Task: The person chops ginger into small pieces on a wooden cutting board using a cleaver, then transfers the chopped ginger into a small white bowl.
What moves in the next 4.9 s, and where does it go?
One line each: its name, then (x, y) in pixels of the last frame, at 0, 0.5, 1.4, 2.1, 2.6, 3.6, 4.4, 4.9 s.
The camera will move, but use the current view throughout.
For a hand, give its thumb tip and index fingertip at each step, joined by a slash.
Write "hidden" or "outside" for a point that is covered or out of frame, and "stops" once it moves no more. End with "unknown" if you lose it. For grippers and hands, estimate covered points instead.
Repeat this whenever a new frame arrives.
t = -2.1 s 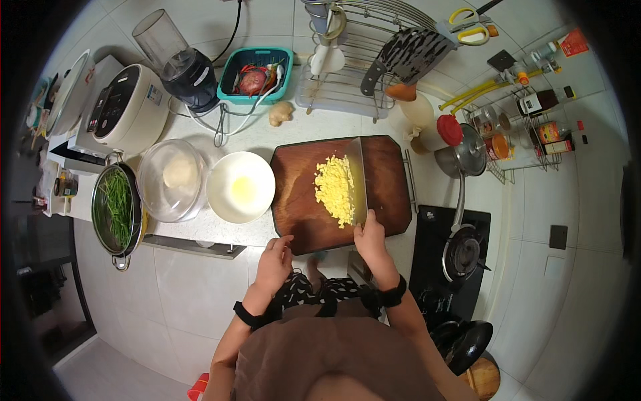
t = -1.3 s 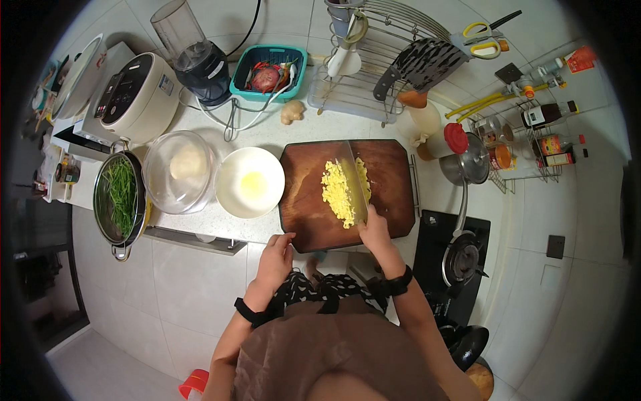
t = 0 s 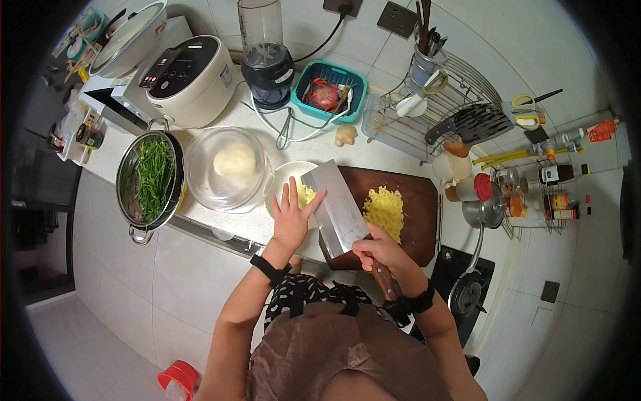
steel cleaver with wooden handle: (337, 209) (354, 202) (329, 215) (354, 228) (418, 259) (382, 222) (393, 211) (402, 209)
left hand: (298, 214)/(325, 191) (290, 216)/(289, 187) (339, 227)/(364, 200) (295, 213)/(313, 189) (291, 206)/(290, 201) (293, 210)/(295, 198) (265, 209)/(245, 192) (246, 210)/(231, 203)
right hand: (356, 246)/(356, 240) (381, 262)/(375, 236) (361, 248)/(360, 239) (383, 264)/(370, 249) (424, 297)/(422, 298) (409, 251)/(410, 247) (411, 242)/(413, 240) (416, 240)/(418, 235)

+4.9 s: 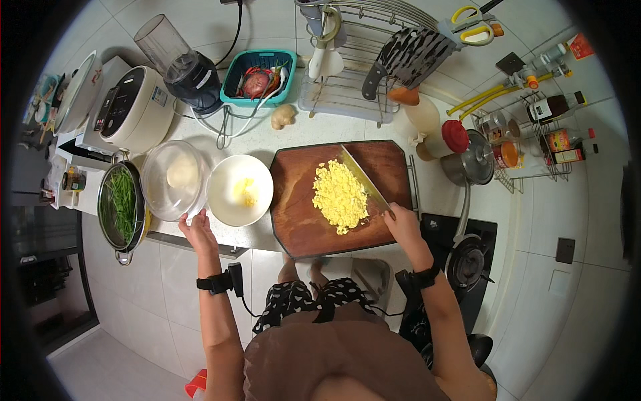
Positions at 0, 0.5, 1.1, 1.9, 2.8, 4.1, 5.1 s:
steel cleaver with wooden handle: (365, 180) (366, 181) (335, 204) (330, 197) (354, 187) (341, 185) (334, 185)
left hand: (199, 216)/(187, 211) (198, 220)/(186, 214) (225, 241)/(211, 224) (259, 246)/(247, 226) unknown
right hand: (386, 213)/(390, 207) (388, 215)/(392, 212) (375, 227)/(379, 224) (349, 236)/(355, 236) (367, 225)/(371, 223) (355, 223)/(359, 219) (344, 229)/(345, 228)

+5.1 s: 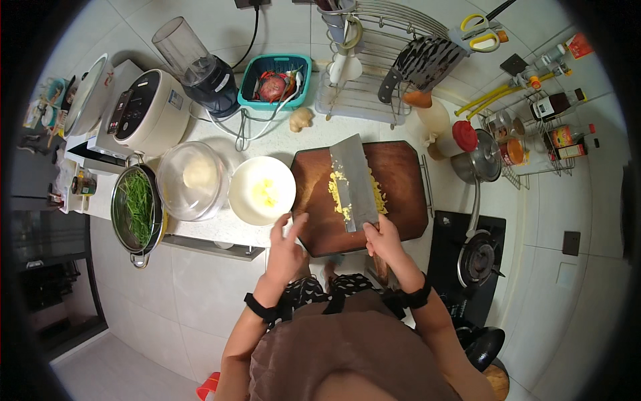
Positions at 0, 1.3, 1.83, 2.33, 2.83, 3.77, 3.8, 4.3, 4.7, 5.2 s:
steel cleaver with wooden handle: (355, 184) (302, 202) (297, 211) (281, 212) (291, 215) (388, 260) (387, 260) (368, 225) (364, 233) (287, 217)
pile of chopped yellow ginger: (375, 192) (375, 192) (375, 192) (375, 192) (375, 192) (375, 192) (375, 192) (362, 184) (350, 194) (266, 193)
left hand: (294, 246)/(304, 218) (261, 201)/(271, 174) (251, 215)/(249, 181) (297, 226)/(318, 196) (257, 207)/(274, 182) (255, 201)/(246, 175) (255, 201)/(245, 175) (264, 221)/(256, 199) (256, 219)/(247, 199) (254, 233)/(265, 204)
right hand: (365, 226)/(365, 225) (327, 235)/(328, 235) (334, 258)/(322, 237) (310, 259)/(306, 238) (315, 263)/(312, 240) (408, 286)/(407, 290) (407, 287)/(406, 291) (382, 241)/(383, 246) (389, 253)/(389, 256) (312, 221)/(319, 232)

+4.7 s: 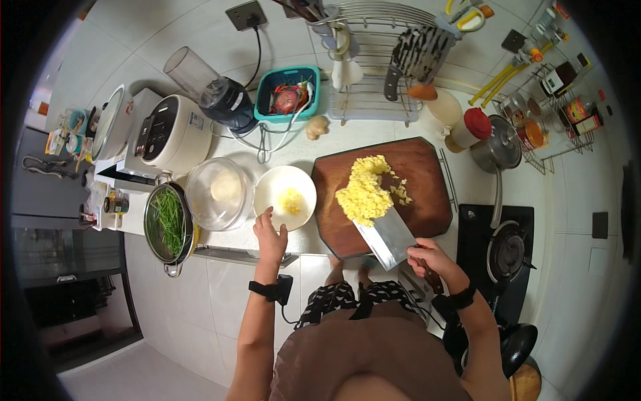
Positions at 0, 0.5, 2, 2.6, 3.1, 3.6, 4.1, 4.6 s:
steel cleaver with wooden handle: (385, 233) (307, 221) (336, 229) (380, 171) (426, 198) (401, 209) (363, 191) (298, 181)
pile of chopped yellow ginger: (365, 194) (287, 199) (367, 184) (367, 184) (367, 184) (371, 192) (361, 179) (270, 180)
left hand: (282, 227)/(271, 208) (279, 239)/(287, 212) (279, 213)/(282, 193) (284, 214)/(278, 192) (312, 226)/(311, 205) (352, 188)/(343, 170) (373, 201)/(361, 180) (296, 185)/(289, 177)
right hand: (410, 251)/(411, 253) (331, 224)/(339, 233) (373, 252)/(381, 258) (411, 203)/(413, 196) (433, 236)/(433, 242) (400, 245)/(399, 251) (364, 231)/(364, 236) (311, 222)/(319, 228)

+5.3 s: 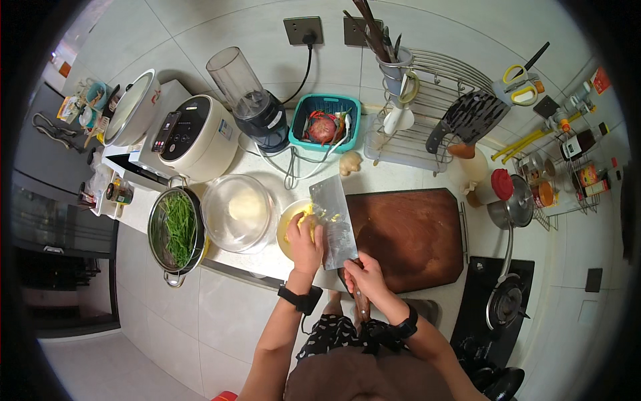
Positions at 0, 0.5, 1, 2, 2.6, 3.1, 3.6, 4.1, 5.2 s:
steel cleaver with wooden handle: (334, 223) (333, 236) (342, 242) (348, 247) (321, 254) (413, 231) (428, 235) (405, 239) (349, 246)
left hand: (316, 228)/(305, 215) (309, 242)/(334, 223) (300, 235)/(299, 211) (301, 242)/(318, 219) (260, 237)/(300, 231) (310, 238)/(301, 235) (300, 244)/(303, 244) (343, 259)/(351, 248) (320, 244)/(332, 219)
right hand: (346, 263)/(349, 269) (350, 273)/(351, 275) (364, 277)/(364, 280) (387, 279)/(373, 265) (364, 285)/(365, 290) (427, 269)/(426, 270) (428, 267)/(430, 268) (410, 272)/(413, 274) (371, 283)/(375, 282)

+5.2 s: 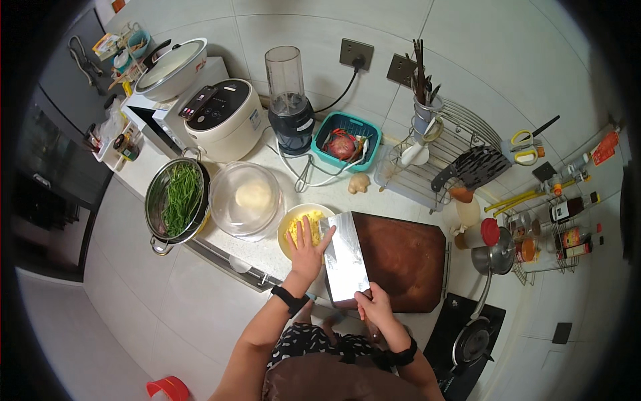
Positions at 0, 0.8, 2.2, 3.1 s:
steel cleaver with wooden handle: (344, 257) (340, 257) (349, 262) (392, 260)
left hand: (317, 248)/(335, 227) (289, 222)/(318, 228) (305, 247)/(325, 229) (294, 238)/(298, 236)
right hand: (357, 295)/(360, 294) (357, 292)/(364, 298) (364, 297)/(369, 301) (318, 253)/(327, 252)

